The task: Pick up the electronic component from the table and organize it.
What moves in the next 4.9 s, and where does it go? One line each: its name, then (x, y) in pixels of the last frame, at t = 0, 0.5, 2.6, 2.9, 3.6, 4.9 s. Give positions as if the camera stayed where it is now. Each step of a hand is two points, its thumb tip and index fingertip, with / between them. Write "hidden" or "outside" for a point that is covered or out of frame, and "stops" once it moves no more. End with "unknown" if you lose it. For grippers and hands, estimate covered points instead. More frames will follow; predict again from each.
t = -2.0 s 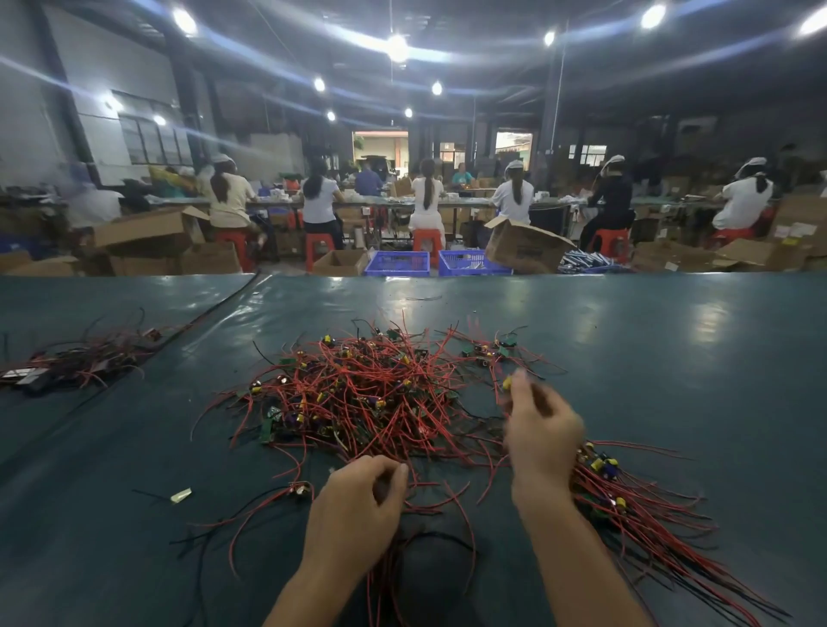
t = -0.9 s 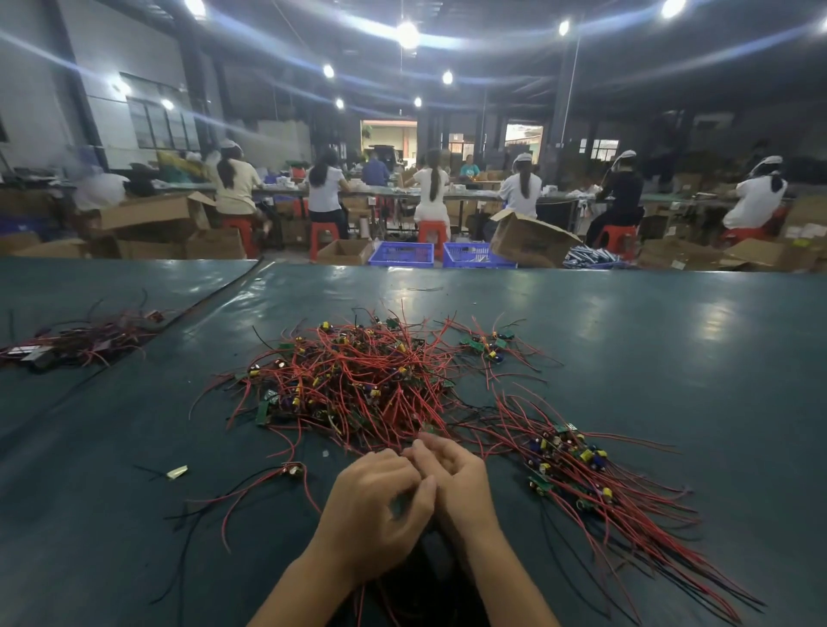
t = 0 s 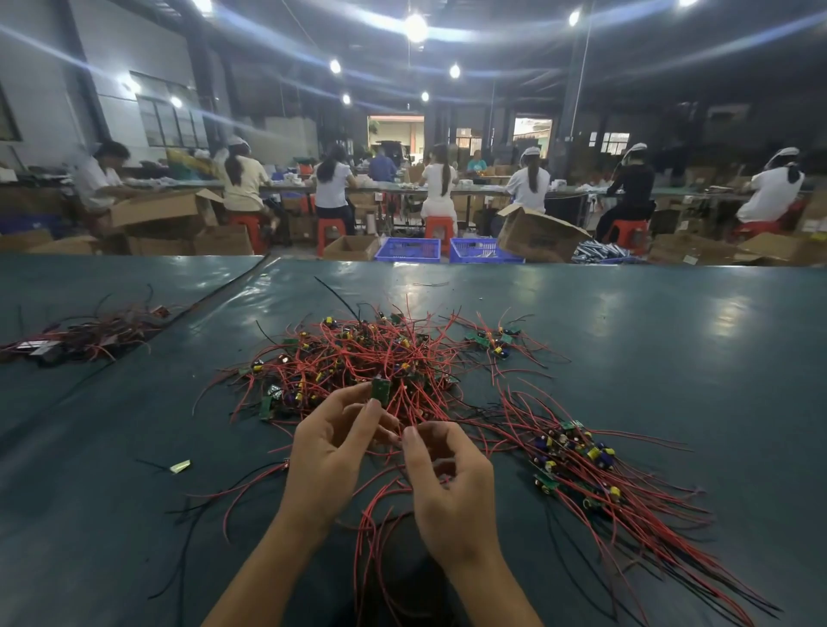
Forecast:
small circuit board with red and black wires: (381, 390) (418, 425) (405, 467) (399, 462) (390, 463) (394, 474)
left hand: (379, 406)/(384, 387) (404, 437)/(414, 411) (418, 451)/(424, 449) (427, 440)/(417, 458) (423, 440)/(421, 481) unknown
right hand: (403, 427)/(399, 442) (425, 418)/(413, 426) (408, 453)/(404, 466) (424, 440)/(416, 444) (475, 419)/(461, 419) (405, 448)/(403, 461)

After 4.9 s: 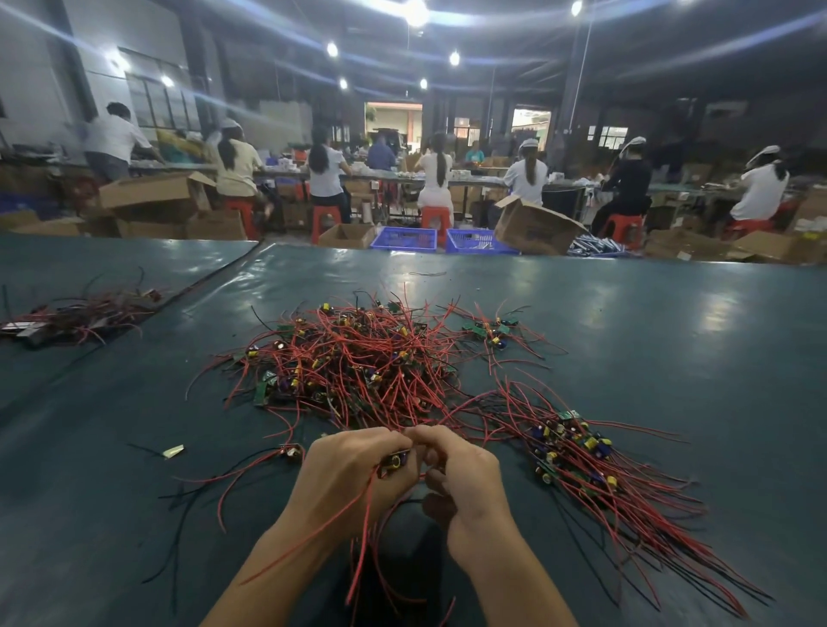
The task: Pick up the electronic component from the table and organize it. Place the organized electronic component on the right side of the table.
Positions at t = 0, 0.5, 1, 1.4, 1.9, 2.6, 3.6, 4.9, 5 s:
small circuit board with red and black wires: (394, 462) (393, 448) (348, 379) (379, 408) (400, 409) (419, 434) (420, 421) hidden hidden
right hand: (405, 436)/(403, 449) (491, 396)/(481, 393) (481, 387)/(423, 384) (413, 403)/(390, 422) (423, 403)/(419, 421) (465, 400)/(462, 404) (436, 394)/(407, 437) (420, 438)/(426, 419) (424, 437)/(431, 420)

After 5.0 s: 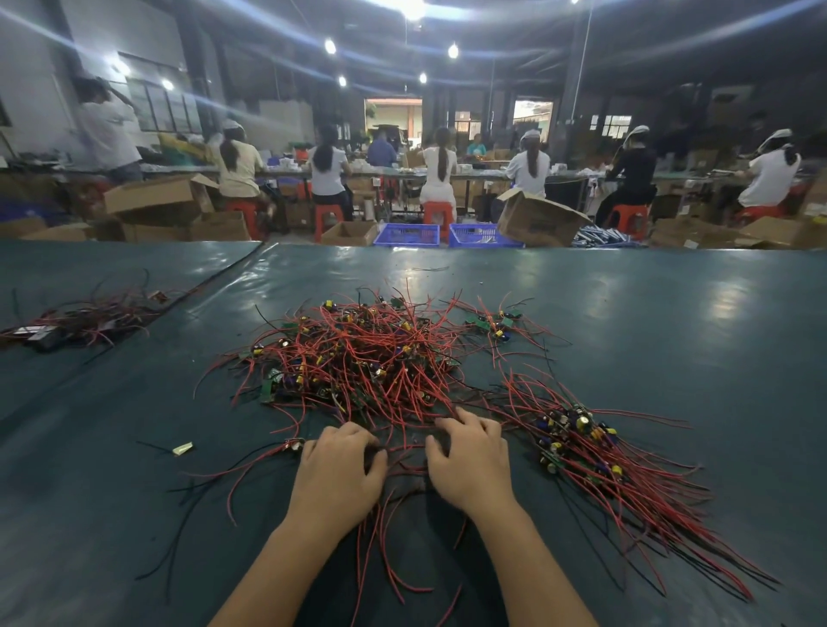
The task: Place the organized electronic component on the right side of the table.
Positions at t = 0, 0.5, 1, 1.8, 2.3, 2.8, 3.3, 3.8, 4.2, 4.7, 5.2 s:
small circuit board with red and black wires: hidden hidden (389, 377) (445, 399) (424, 407) (390, 422) (413, 442) (417, 453) (406, 446) (403, 442) (399, 430)
left hand: (386, 441)/(383, 434) (375, 406)/(395, 416) (384, 399)/(406, 395) (412, 412)/(417, 409) (422, 405)/(425, 477) (415, 405)/(421, 445) (437, 429)/(405, 470) (443, 437)/(404, 476) (433, 427)/(402, 472) (428, 424)/(391, 463) (424, 418)/(399, 460)
right hand: (429, 430)/(436, 413) (412, 410)/(407, 430) (413, 425)/(390, 443) (459, 384)/(440, 376) (432, 396)/(416, 381) (405, 408)/(386, 405) (468, 398)/(448, 394) (496, 386)/(489, 381) (496, 377)/(486, 390) (455, 406)/(430, 404) (496, 379)/(489, 368)

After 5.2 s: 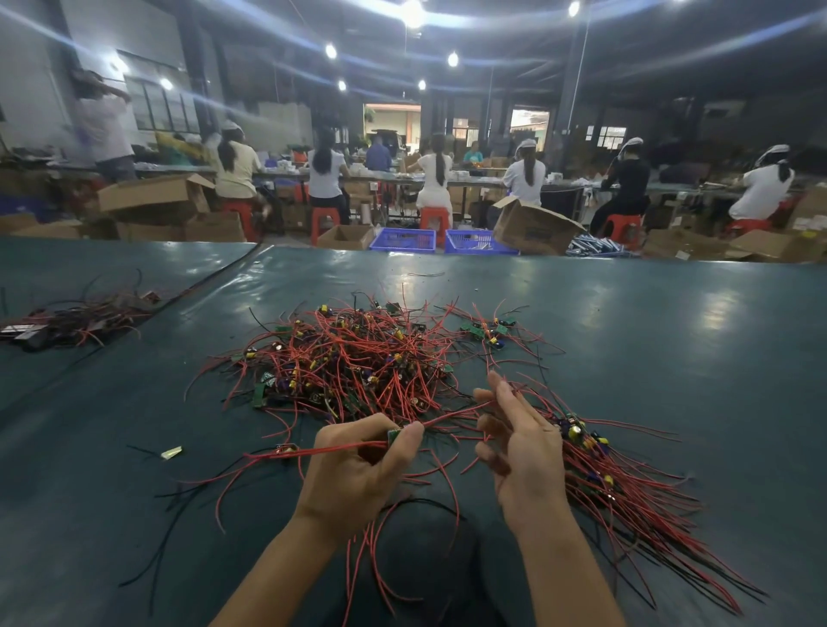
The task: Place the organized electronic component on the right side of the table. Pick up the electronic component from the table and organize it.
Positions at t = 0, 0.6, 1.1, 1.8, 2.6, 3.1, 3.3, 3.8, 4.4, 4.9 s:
small circuit board with red and black wires: (392, 437) (367, 401) (390, 434) (410, 420) (378, 437) (372, 434) (377, 436) (361, 429) (356, 417) (455, 410)
left hand: (418, 425)/(392, 468) (384, 395)/(401, 419) (400, 420)/(399, 463) (405, 403)/(413, 469) (402, 411)/(385, 483) (401, 407)/(381, 481) (405, 410)/(378, 480) (386, 406)/(364, 477) (381, 394)/(379, 467) (423, 431)/(408, 475)
right hand: (489, 387)/(482, 375) (518, 373)/(481, 359) (402, 401)/(379, 449) (416, 403)/(399, 406) (415, 409)/(400, 402) (461, 394)/(462, 376) (476, 394)/(467, 383) (473, 394)/(477, 370) (453, 382)/(417, 403) (468, 388)/(451, 389)

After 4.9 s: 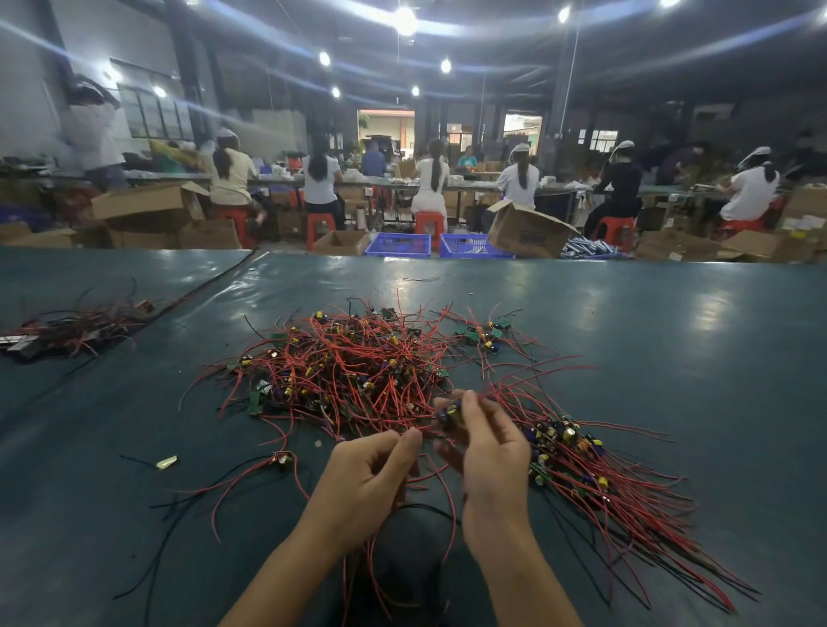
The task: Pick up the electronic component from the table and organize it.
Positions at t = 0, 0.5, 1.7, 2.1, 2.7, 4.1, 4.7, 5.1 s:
small circuit board with red and black wires: (450, 415) (567, 378) (575, 392) (591, 450) stops
small circuit board with red and black wires: (280, 460) (280, 460) (280, 460) (280, 460) hidden (344, 450) (315, 377) (409, 428)
left hand: (417, 436)/(404, 481) (429, 445)/(419, 496) (427, 446)/(418, 496) (422, 443)/(394, 486) (328, 441)/(336, 397) (345, 440)/(344, 436) (315, 390)/(311, 371) (406, 445)/(415, 405)
right hand: (463, 392)/(446, 394) (540, 346)/(546, 344) (557, 386)/(562, 382) (503, 398)/(533, 388) (406, 445)/(404, 443) (433, 421)/(425, 410) (426, 414)/(424, 402) (419, 393)/(394, 413)

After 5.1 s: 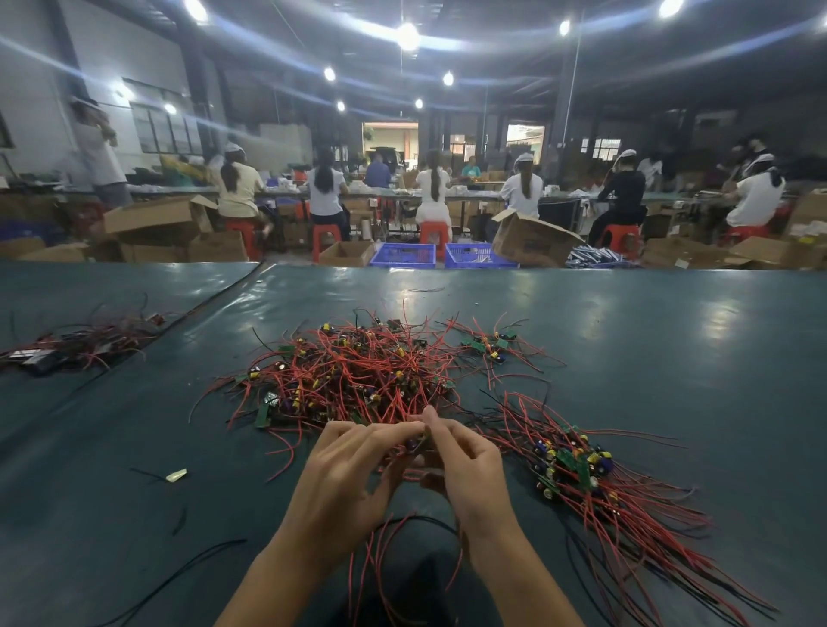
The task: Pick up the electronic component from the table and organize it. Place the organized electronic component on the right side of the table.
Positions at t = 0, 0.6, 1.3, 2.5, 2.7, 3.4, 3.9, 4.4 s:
small circuit board with red and black wires: (416, 442) (398, 446) (405, 442) (405, 446) (402, 454) (406, 456) (407, 475) (409, 477)
left hand: (414, 459)/(422, 419) (399, 468)/(405, 414) (391, 420)/(407, 441) (391, 431)/(407, 439) (396, 432)/(408, 437) (406, 436)/(389, 446) (419, 452)/(430, 466) (418, 452)/(426, 474)
right hand: (426, 407)/(401, 427) (400, 431)/(398, 443) (407, 434)/(405, 438) (407, 428)/(389, 436) (400, 437)/(390, 437) (413, 426)/(413, 441) (426, 423)/(413, 416) (421, 424)/(412, 420)

